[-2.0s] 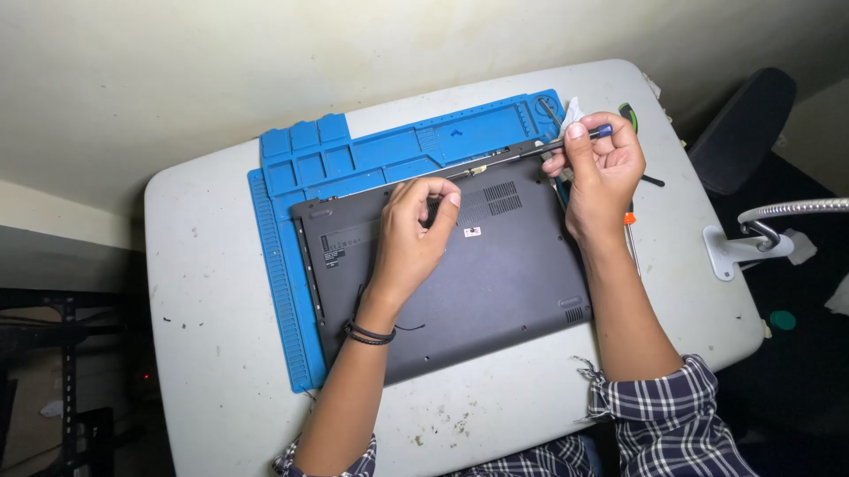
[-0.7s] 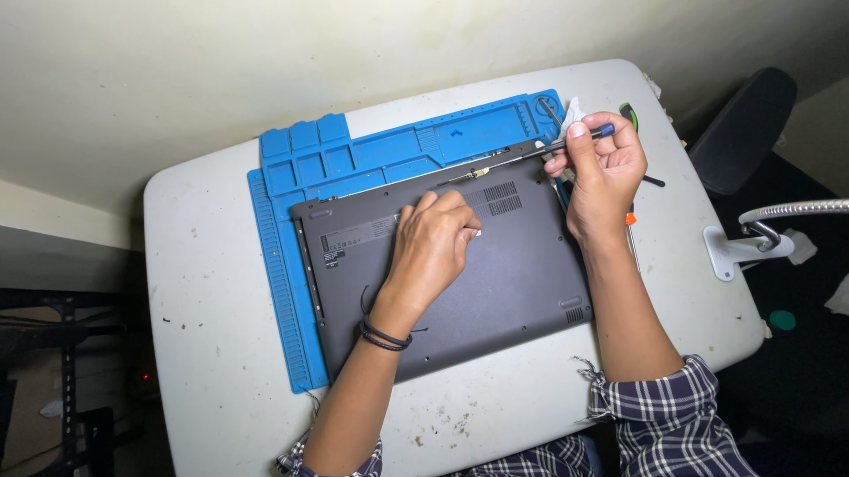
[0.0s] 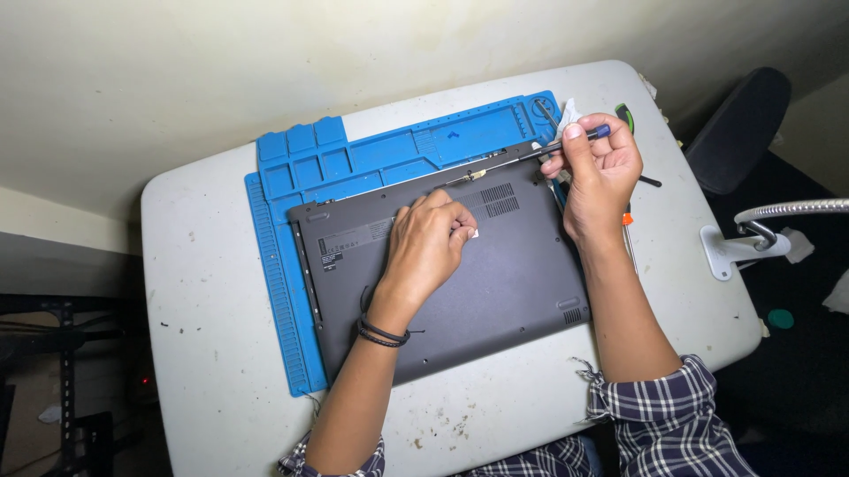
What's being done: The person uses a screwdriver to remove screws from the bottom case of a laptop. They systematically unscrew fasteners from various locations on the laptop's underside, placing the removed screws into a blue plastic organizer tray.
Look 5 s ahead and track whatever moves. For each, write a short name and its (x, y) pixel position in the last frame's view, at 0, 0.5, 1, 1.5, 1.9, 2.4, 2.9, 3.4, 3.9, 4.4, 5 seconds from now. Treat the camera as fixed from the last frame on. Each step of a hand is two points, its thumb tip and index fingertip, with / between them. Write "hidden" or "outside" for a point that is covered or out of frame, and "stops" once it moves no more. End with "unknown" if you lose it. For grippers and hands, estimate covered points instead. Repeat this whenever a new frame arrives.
black precision screwdriver with blue cap: (532, 154) (531, 154) (531, 156) (516, 168) (513, 169) (514, 170) (515, 170) (505, 174) (486, 180) (468, 188) (472, 189)
left hand: (468, 232)/(469, 233) (462, 225)/(467, 223) (433, 222)/(438, 217) (431, 210)/(448, 196) (447, 219)/(451, 205) (450, 219)/(451, 206) (449, 218)/(450, 207) (445, 218)/(442, 216) (416, 221)/(415, 222) (393, 220)/(394, 225) (395, 226)/(395, 230)
right hand: (573, 125)/(583, 122) (573, 125)/(583, 121) (575, 128)/(582, 121) (554, 139)/(562, 127) (549, 140)/(557, 128) (549, 140)/(557, 128) (554, 137)/(559, 127) (539, 143)/(547, 131) (517, 157)/(526, 144) (501, 164)/(511, 155) (506, 161)/(515, 153)

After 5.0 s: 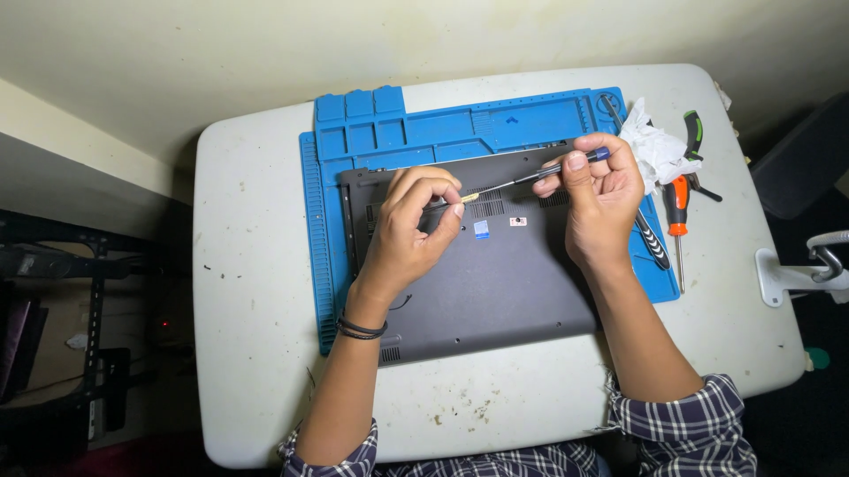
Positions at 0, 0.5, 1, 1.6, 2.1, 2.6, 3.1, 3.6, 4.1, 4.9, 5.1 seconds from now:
black precision screwdriver with blue cap: (533, 178) (556, 160) (558, 160) (544, 181) (552, 199) (532, 208) (568, 191) (579, 183) (567, 178) (539, 191) (539, 192)
left hand: (459, 202)/(458, 206) (462, 227)/(465, 227) (451, 224)/(460, 224) (469, 217)/(475, 204) (440, 214)/(454, 210) (437, 215)/(454, 212) (457, 230)/(467, 227) (458, 255)/(457, 258) (434, 298)/(433, 304) (433, 310)/(437, 316) (447, 323)/(456, 335)
right hand: (575, 153)/(584, 146) (611, 139)/(618, 135) (613, 138)/(621, 134) (579, 152)/(592, 147) (585, 174)/(601, 162) (552, 193)/(558, 172) (622, 164)/(638, 148) (644, 145)/(654, 134) (628, 135)/(636, 128) (586, 146)/(595, 133) (586, 144)/(596, 132)

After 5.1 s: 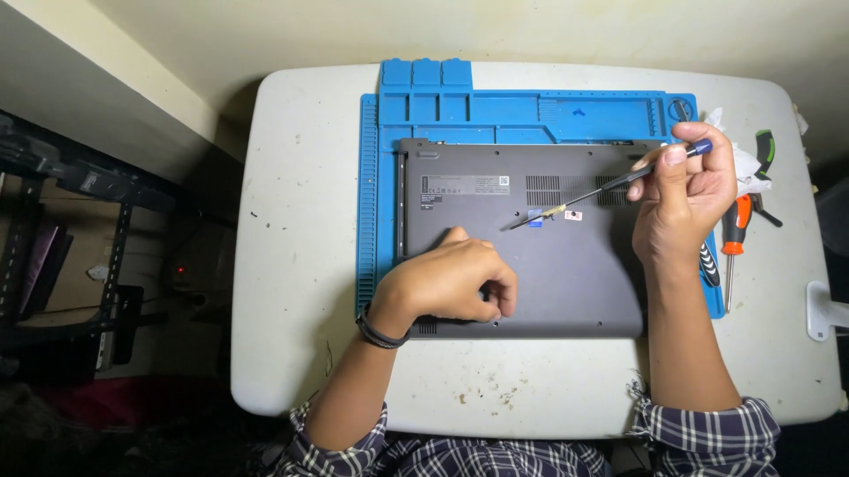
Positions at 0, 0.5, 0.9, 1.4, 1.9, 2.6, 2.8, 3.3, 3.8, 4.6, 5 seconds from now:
black precision screwdriver with blue cap: (605, 188) (608, 188) (609, 187) (611, 187) (605, 189) (596, 187) (595, 187) (641, 176) (649, 175) (650, 175) (637, 179)
left hand: (489, 306)/(498, 320) (473, 304)/(502, 332) (489, 326)/(497, 312) (489, 299)/(490, 301) (525, 233)/(523, 209) (526, 217)/(525, 216) (524, 212)/(523, 212) (522, 214)/(520, 220) (497, 208)/(508, 225) (504, 215)/(519, 216) (522, 206)/(536, 184)
right hand: (670, 145)/(678, 135) (671, 147)/(680, 135) (673, 145)/(681, 135) (675, 146)/(683, 136) (658, 153)/(667, 142) (650, 153)/(659, 149) (650, 154)/(658, 150) (713, 142)/(719, 145) (724, 142)/(728, 145) (724, 142)/(729, 145) (704, 145)/(712, 147)

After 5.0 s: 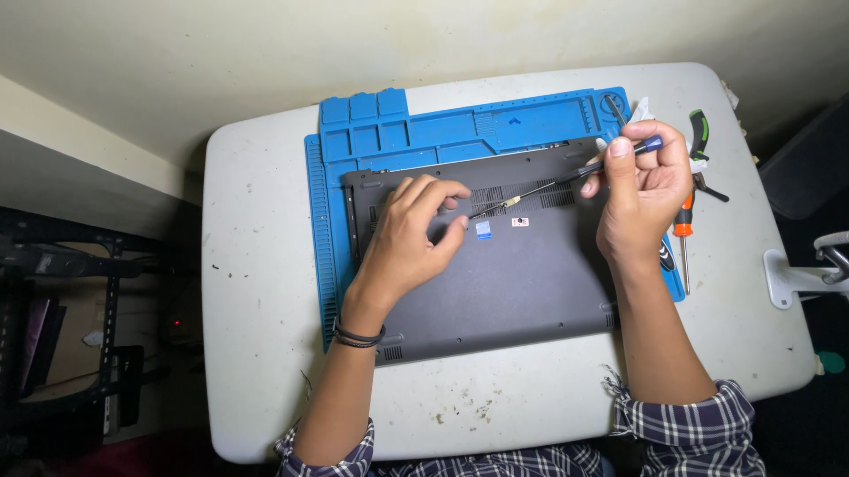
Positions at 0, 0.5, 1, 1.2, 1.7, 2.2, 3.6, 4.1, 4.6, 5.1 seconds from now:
black precision screwdriver with blue cap: (566, 179) (549, 187) (556, 174) (557, 168) (519, 176) (498, 183) (430, 184) (430, 187) (433, 189) (426, 172)
left hand: (460, 222)/(469, 199) (478, 219)/(484, 216) (426, 187)/(431, 179) (425, 188)/(427, 179) (440, 196)/(432, 188) (451, 210)/(454, 201) (394, 210)/(410, 195) (392, 212)/(410, 199) (393, 213)/(412, 200) (380, 205)/(396, 195)
right hand: (619, 140)/(628, 139) (588, 151)/(601, 147) (619, 141)/(629, 139) (624, 140)/(631, 140) (568, 154)/(580, 149) (506, 183)/(519, 169) (381, 346)/(389, 349) (375, 353)/(386, 356) (371, 354)/(372, 351) (487, 177)/(510, 148)

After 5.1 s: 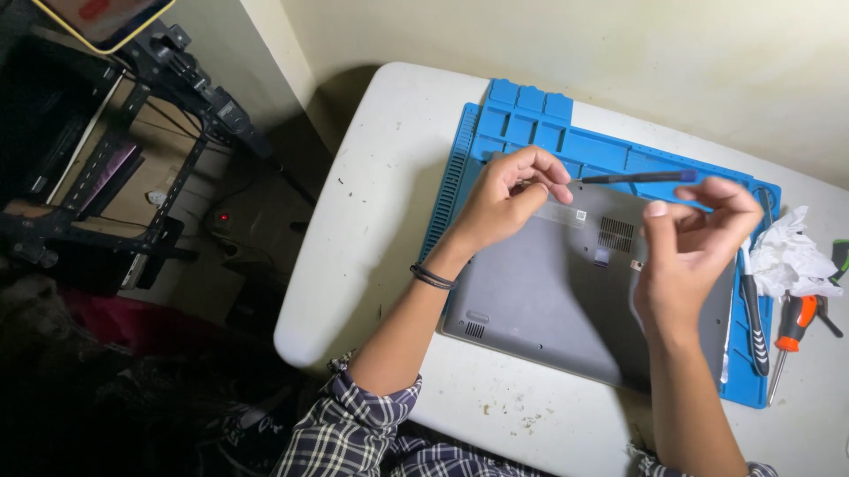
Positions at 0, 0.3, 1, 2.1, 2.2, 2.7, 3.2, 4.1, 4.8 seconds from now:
black precision screwdriver with blue cap: (605, 179) (635, 212) (610, 146) (591, 137) (590, 136) (582, 122) (570, 102) (572, 97) (568, 104)
left hand: (540, 190)/(563, 188) (568, 208)/(590, 211) (503, 184)/(493, 154) (506, 180)/(501, 155) stops
right hand: (657, 208)/(701, 190) (682, 213)/(700, 181) (640, 133)/(652, 135) (611, 120)/(620, 119) (610, 118)/(619, 118) (595, 100)/(612, 71) (592, 64)/(598, 23) (605, 49)/(593, 26) (579, 68)/(597, 37)

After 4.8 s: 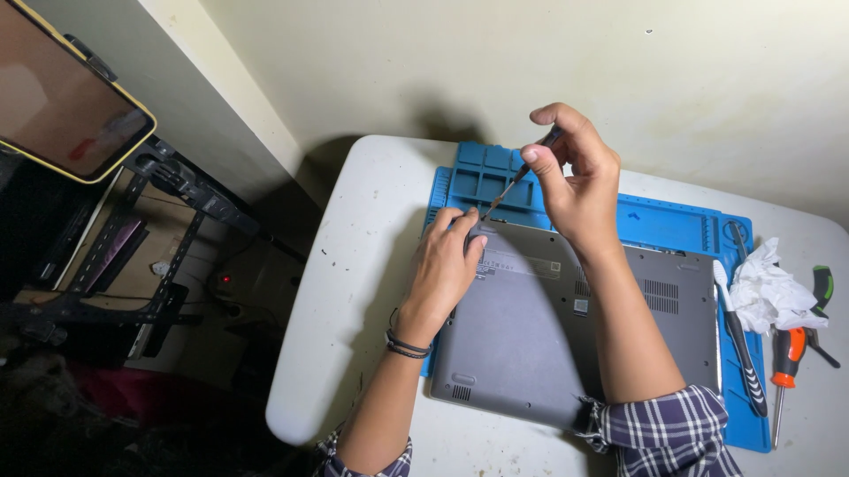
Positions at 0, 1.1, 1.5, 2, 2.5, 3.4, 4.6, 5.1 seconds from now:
left hand: (481, 237)/(473, 212) (481, 238)/(473, 213) (480, 237)/(473, 213) (480, 237)/(473, 212) (482, 238)/(472, 215) (481, 238)/(473, 214) (520, 168)/(513, 177) (511, 165)/(525, 163)
right hand: (525, 143)/(536, 116) (537, 139)/(534, 114) (544, 138)/(543, 117) (547, 138)/(545, 113) (513, 148)/(502, 114) (503, 152)/(512, 130) (525, 142)/(512, 136) (510, 138)/(514, 142)

